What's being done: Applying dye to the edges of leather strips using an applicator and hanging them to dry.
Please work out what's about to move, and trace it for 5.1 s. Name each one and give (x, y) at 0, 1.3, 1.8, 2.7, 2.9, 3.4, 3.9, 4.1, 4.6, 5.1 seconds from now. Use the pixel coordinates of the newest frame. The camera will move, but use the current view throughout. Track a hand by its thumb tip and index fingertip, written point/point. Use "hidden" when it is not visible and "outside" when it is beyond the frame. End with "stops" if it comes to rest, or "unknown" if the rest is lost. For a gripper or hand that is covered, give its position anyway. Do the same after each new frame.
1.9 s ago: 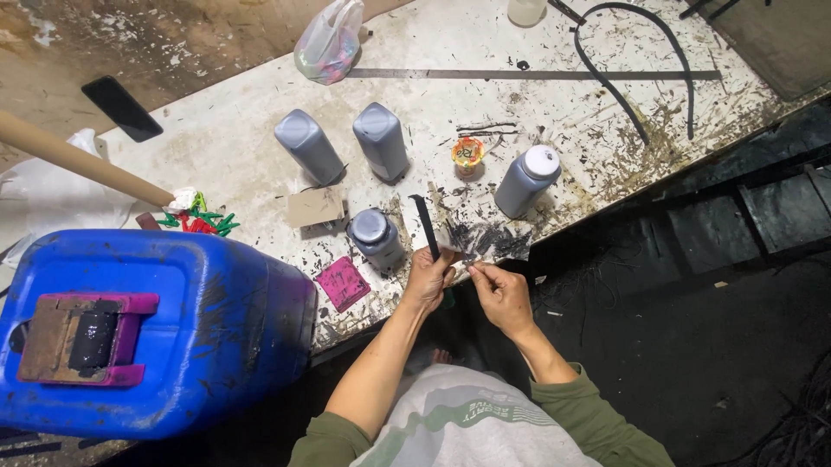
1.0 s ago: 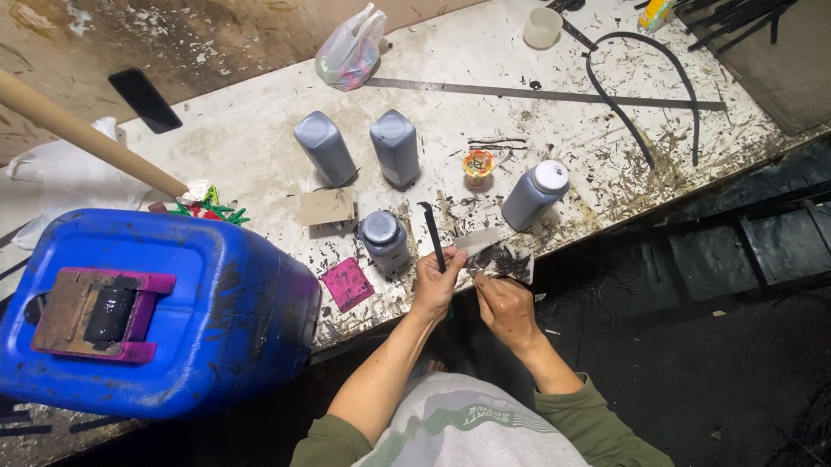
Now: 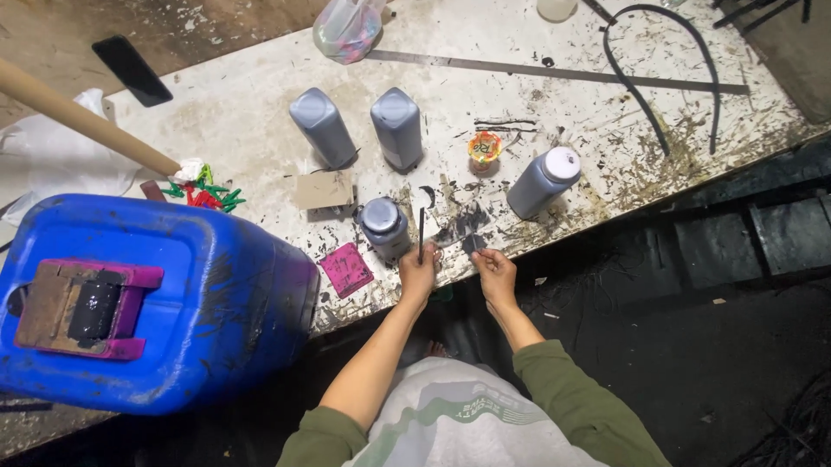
long black leather strip: (422, 233) (351, 319) (232, 426) outside outside outside outside outside (71, 437) outside
dye-stained plastic scrap: hidden hidden hidden hidden hidden hidden (474, 429) (476, 371) hidden hidden
left hand: (430, 247)/(433, 246) (364, 326)/(380, 320) (247, 439)/(284, 428) outside outside outside outside outside outside/(117, 456) outside
right hand: (472, 252)/(478, 249) (447, 271)/(448, 276) (365, 342)/(323, 331) (408, 375)/(414, 361) (428, 411)/(459, 405) unknown

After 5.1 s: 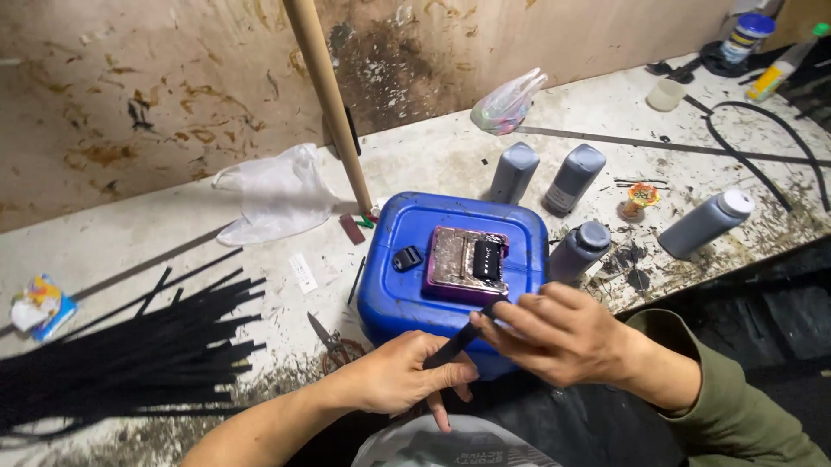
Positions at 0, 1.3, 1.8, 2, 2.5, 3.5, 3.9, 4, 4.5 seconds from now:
long black leather strip: (457, 344) (343, 191) (398, 225) (424, 226) (419, 215) (470, 233) (469, 231) (469, 232) (449, 233)
left hand: (477, 371)/(463, 390) (247, 131)/(234, 164) (390, 238)/(410, 212) (397, 234)/(402, 232) (406, 224)/(411, 210) (457, 229)/(445, 230) (453, 234)/(446, 232) (454, 234)/(445, 234) (424, 238)/(429, 230)
right hand: (487, 337)/(483, 318) (485, 261)/(484, 275) (433, 235)/(431, 246) (452, 247)/(460, 237) (470, 255)/(471, 245) (481, 257)/(478, 245) (481, 258)/(484, 250) stops

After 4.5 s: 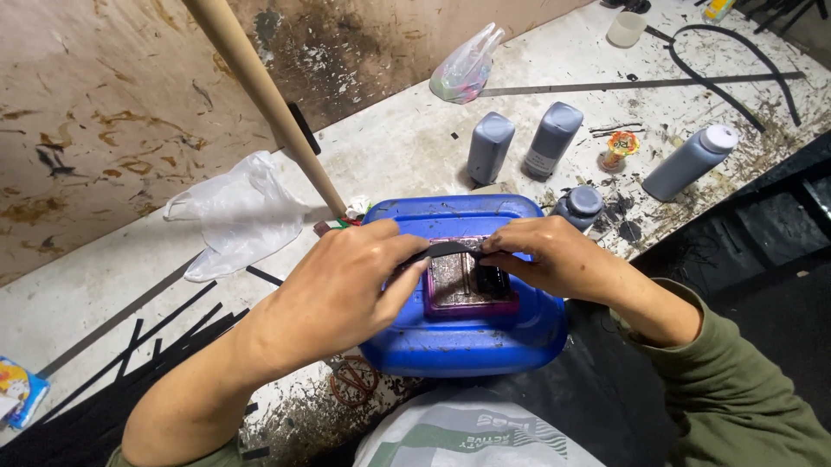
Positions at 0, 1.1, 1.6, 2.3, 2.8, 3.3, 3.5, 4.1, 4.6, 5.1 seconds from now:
long black leather strip: (448, 248) (429, 267) (441, 265) (487, 266) (509, 262) (527, 261) (533, 262) (549, 254) (478, 265) (487, 265)
left hand: (424, 266)/(426, 251) (386, 275)/(397, 268) (408, 274)/(412, 268) (443, 273)/(448, 268) (462, 269)/(462, 266) (461, 269)/(461, 266) (460, 270)/(463, 266) stops
right hand: (486, 264)/(484, 257) (480, 264)/(488, 264) (502, 262)/(506, 263) (543, 263)/(544, 264) (571, 260)/(573, 254) (605, 258)/(607, 255) (623, 259)/(623, 255) (649, 271)/(653, 250) (499, 263)/(500, 259) (509, 256)/(521, 256)

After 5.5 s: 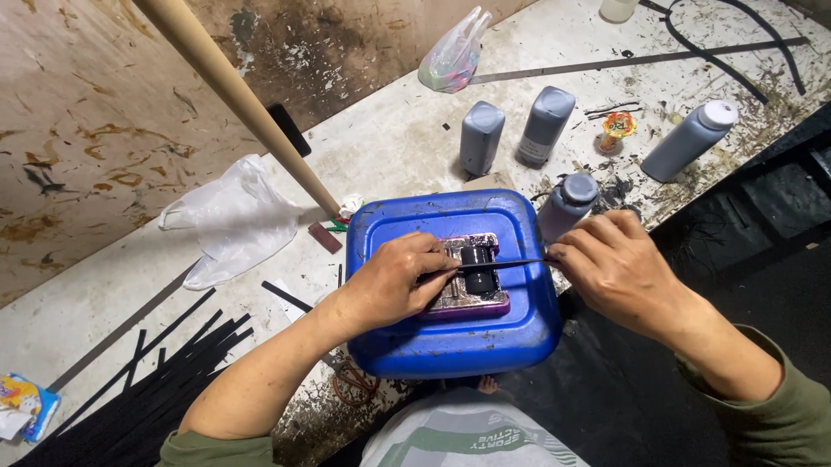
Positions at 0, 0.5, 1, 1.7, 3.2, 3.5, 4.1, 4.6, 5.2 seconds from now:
long black leather strip: (504, 263) (533, 264) (558, 265) (519, 268) (509, 266) (529, 265) (563, 268) (569, 262) (472, 268)
right hand: (551, 253)/(557, 252) (613, 257)/(623, 254) (674, 262)/(679, 261) (600, 277)/(608, 251) (545, 261)/(551, 261) (586, 264)/(593, 262) (657, 268)/(670, 269) (647, 292)/(656, 282) (480, 268)/(487, 266)

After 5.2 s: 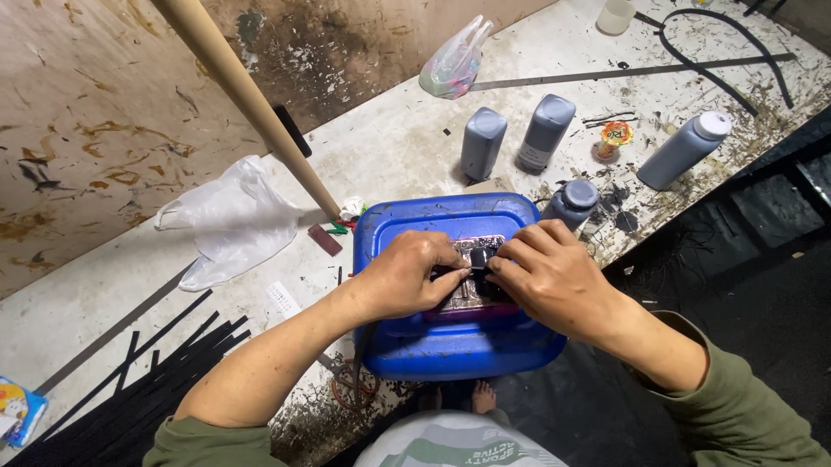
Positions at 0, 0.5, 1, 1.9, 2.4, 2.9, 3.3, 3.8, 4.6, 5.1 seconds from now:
long black leather strip: (480, 269) (497, 266) (532, 268) (510, 272) (487, 270) (528, 268) (544, 271) (499, 272) (511, 268) (527, 269)
right hand: (488, 269)/(494, 266) (523, 265)/(526, 266) (585, 270)/(590, 271) (527, 287)/(532, 268) (500, 265)/(510, 269) (572, 268)/(580, 270) (598, 278)/(610, 276) (522, 281)/(522, 270) (545, 265)/(547, 266) (573, 263)/(571, 266)

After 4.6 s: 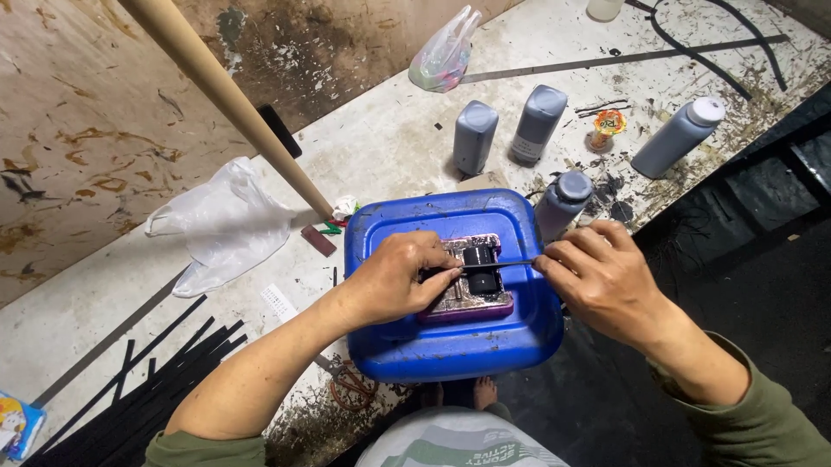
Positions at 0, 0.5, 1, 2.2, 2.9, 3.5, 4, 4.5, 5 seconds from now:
long black leather strip: (506, 265) (523, 265) (544, 263) (560, 249) (555, 250) (621, 265) (631, 376) (596, 464) outside
left hand: (453, 273)/(459, 267) (465, 279)/(472, 268) (459, 270)/(468, 280) (490, 261)/(491, 268) (485, 260)/(491, 273) (515, 262)/(511, 273) (624, 433)/(609, 408) outside outside
right hand: (542, 261)/(544, 262) (570, 258)/(568, 260) (594, 252)/(595, 260) (639, 227)/(640, 253) (619, 238)/(629, 267) (682, 269)/(718, 311) (695, 402)/(714, 418) outside outside

